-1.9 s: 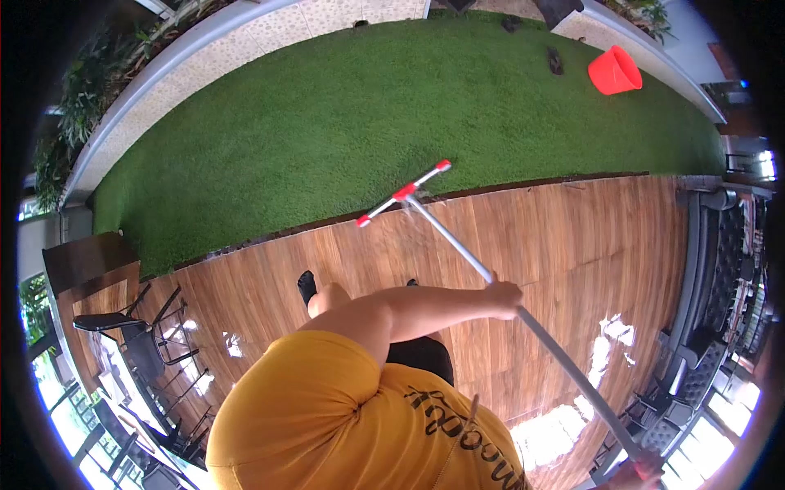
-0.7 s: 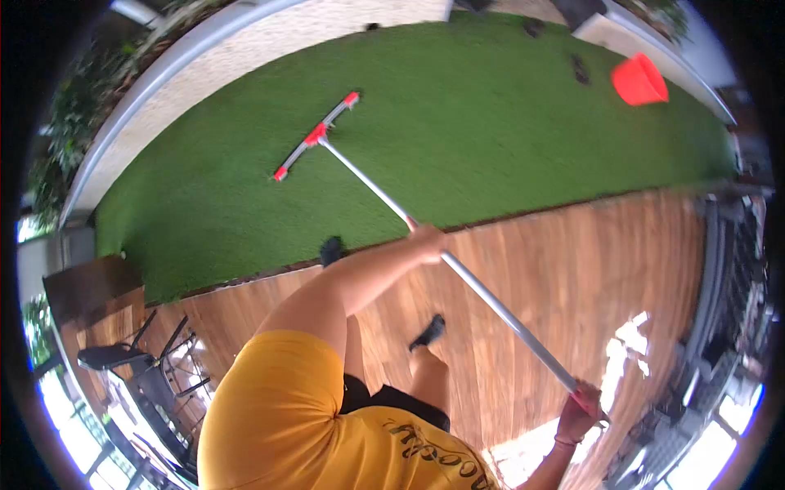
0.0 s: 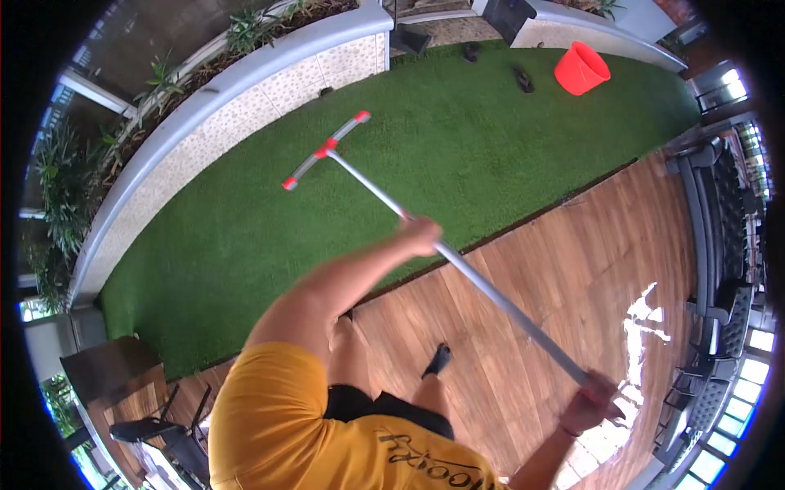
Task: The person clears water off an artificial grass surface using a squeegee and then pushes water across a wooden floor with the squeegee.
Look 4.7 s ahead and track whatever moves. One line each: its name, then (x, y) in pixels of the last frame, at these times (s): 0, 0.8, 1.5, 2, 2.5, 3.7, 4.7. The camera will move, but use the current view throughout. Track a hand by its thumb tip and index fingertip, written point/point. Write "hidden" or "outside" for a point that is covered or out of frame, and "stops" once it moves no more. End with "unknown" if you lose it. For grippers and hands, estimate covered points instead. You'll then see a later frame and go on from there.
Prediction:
long-handled red and silver squeegee: (399, 209) (556, 338) (267, 277) (449, 339) hidden (131, 330) (131, 312)
left hand: (430, 248)/(428, 245) (579, 377)/(577, 373) (308, 282)/(303, 286) (490, 352)/(486, 348) unknown
right hand: (608, 393)/(598, 388) outside (470, 336)/(459, 332) (643, 424)/(638, 429) unknown

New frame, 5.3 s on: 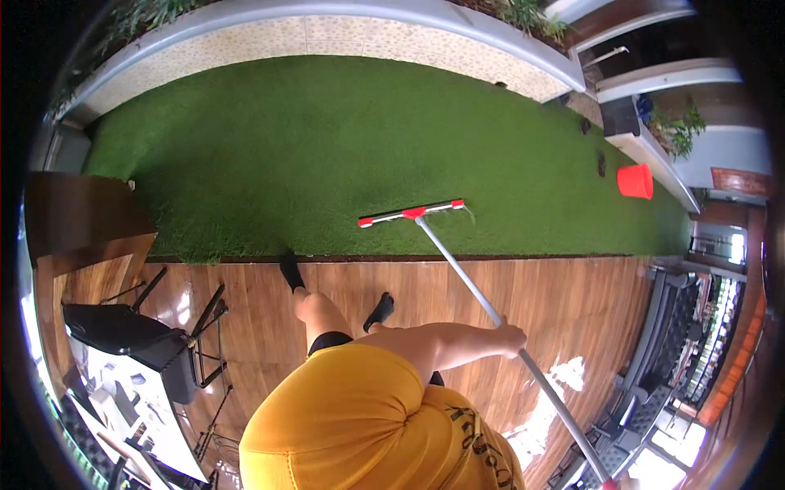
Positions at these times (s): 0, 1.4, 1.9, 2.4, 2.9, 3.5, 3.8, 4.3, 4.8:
long-handled red and silver squeegee: (491, 311) (441, 242) (228, 106) (404, 210) (491, 319) (296, 113) (347, 171) (518, 341) (462, 124)
left hand: (509, 350)/(510, 347) (455, 272)/(453, 271) (249, 146)/(249, 142) (416, 259)/(417, 256) (496, 365)/(496, 360) (303, 152)/(294, 149) (349, 203)/(345, 204) (519, 374)/(516, 372) (429, 164)/(425, 165)
right hand: (612, 478)/(611, 488) (622, 401)/(617, 400) (309, 201)/(310, 195) (502, 392)/(498, 391) outside (451, 186)/(448, 186) (509, 288)/(502, 297) outside (594, 294)/(585, 299)

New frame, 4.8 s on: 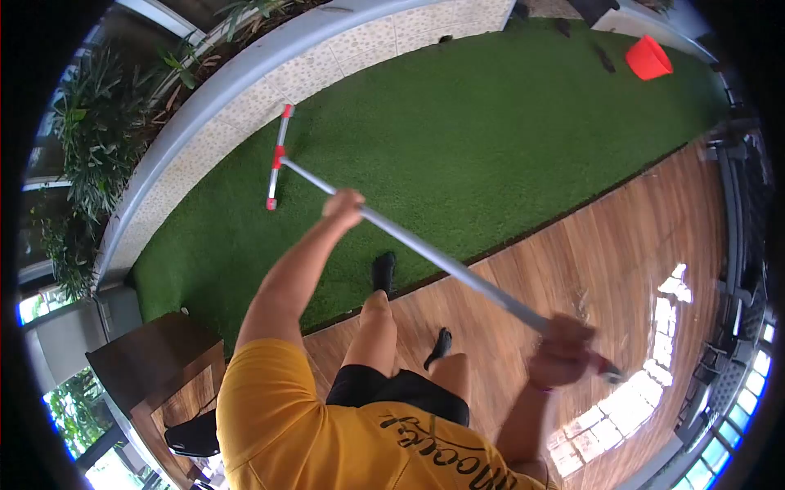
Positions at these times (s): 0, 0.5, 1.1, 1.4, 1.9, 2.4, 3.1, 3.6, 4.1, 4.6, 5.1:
long-handled red and silver squeegee: (325, 186) (425, 200) (624, 323) (452, 291) (337, 282) (608, 310) (466, 96) (552, 193) (663, 311) (573, 88) (570, 95)
left hand: (364, 212)/(361, 215) (437, 230)/(437, 228) (628, 353)/(627, 351) (476, 303)/(473, 306) (360, 288)/(361, 286) (614, 337)/(611, 335) (442, 146)/(438, 147) (538, 227)/(538, 226) (654, 338)/(652, 336) (520, 128)/(520, 128) (537, 134)/(537, 133)
right hand: (590, 349)/(577, 358) (620, 306)/(614, 320) unknown

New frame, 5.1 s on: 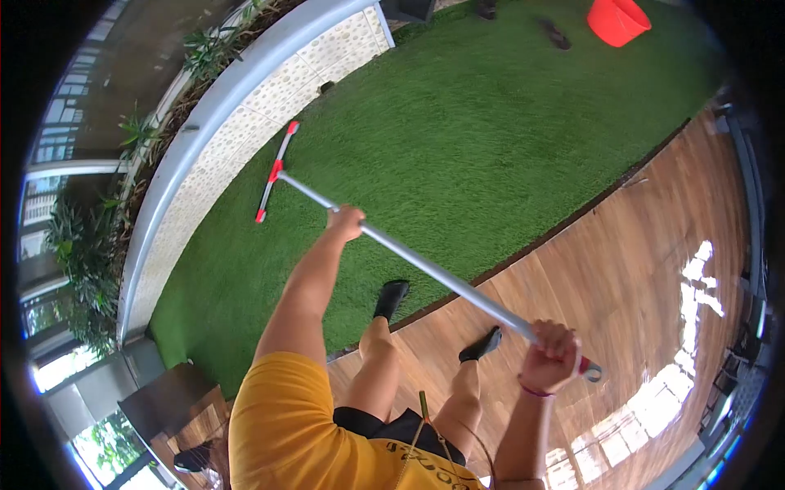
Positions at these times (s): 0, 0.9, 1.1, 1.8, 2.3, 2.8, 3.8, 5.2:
long-handled red and silver squeegee: (326, 203) (566, 315) (348, 206) (597, 311) (569, 345) (197, 273) (631, 417) (652, 376)
left hand: (361, 230)/(364, 227) (583, 355)/(584, 350) (402, 233)/(404, 235) (595, 348)/(595, 343) (597, 367)/(594, 361) (254, 270)/(249, 269) (646, 438)/(641, 433) (657, 398)/(655, 394)

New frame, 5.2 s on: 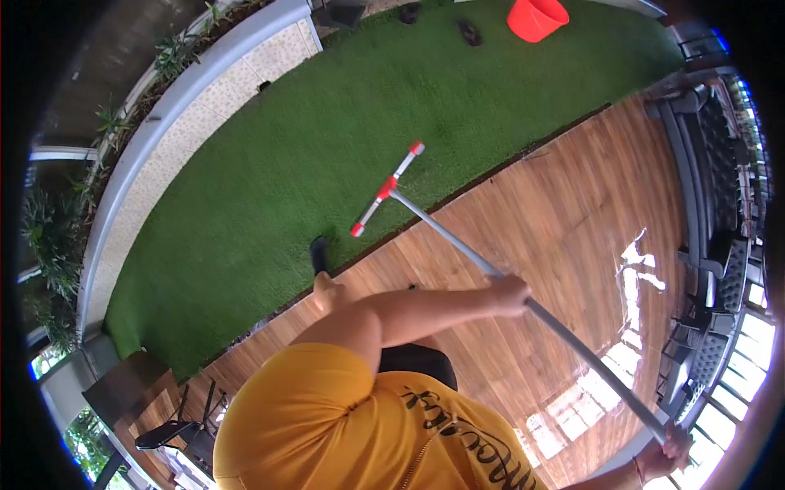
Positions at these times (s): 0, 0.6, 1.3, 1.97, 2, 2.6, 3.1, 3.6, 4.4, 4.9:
long-handled red and silver squeegee: (483, 265) (375, 95) (579, 284) (432, 41) (433, 45) (592, 234) (520, 228) (450, 238) (281, 283) (134, 328)
left hand: (517, 301)/(517, 300) (393, 134)/(396, 135) (582, 318)/(580, 316) (421, 85)/(420, 84) (424, 89)/(423, 89) (593, 275)/(592, 270) (531, 254)/(526, 251) (459, 241)/(455, 242) (355, 271)/(357, 268) (184, 282)/(183, 285)
right hand: (687, 448)/(673, 454) (552, 181)/(542, 192) (683, 446)/(671, 456) (568, 124)/(561, 131) (568, 132)/(562, 139) (684, 385)/(679, 387) (691, 326)/(680, 335) (645, 257)/(639, 269) (616, 421)/(614, 413) (109, 369)/(114, 345)

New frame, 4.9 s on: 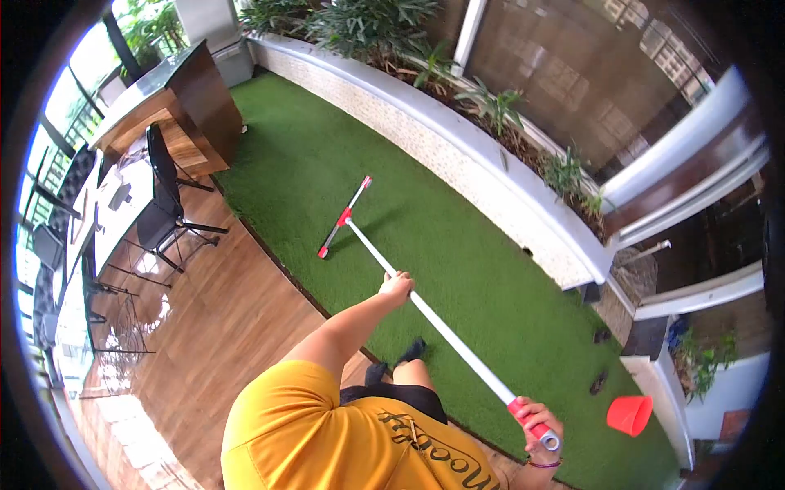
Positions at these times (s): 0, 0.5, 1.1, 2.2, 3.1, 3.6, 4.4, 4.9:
long-handled red and silver squeegee: (388, 267) (407, 180) (287, 82) (264, 40) (308, 126) (304, 156) (304, 202) (284, 348)
left hand: (414, 295)/(409, 292) (427, 229)/(427, 227) (322, 128)/(322, 126) (279, 70)/(280, 70) (307, 159)/(309, 162) (295, 194)/(295, 194) (299, 242)/(302, 245) (266, 390)/(268, 391)
right hand: (529, 442)/(533, 430) (611, 202)/(597, 212) (380, 12)/(382, 24) (284, 11)/(285, 17) (306, 145)/(296, 147) (213, 170)/(195, 187) (274, 315)/(261, 317) unknown

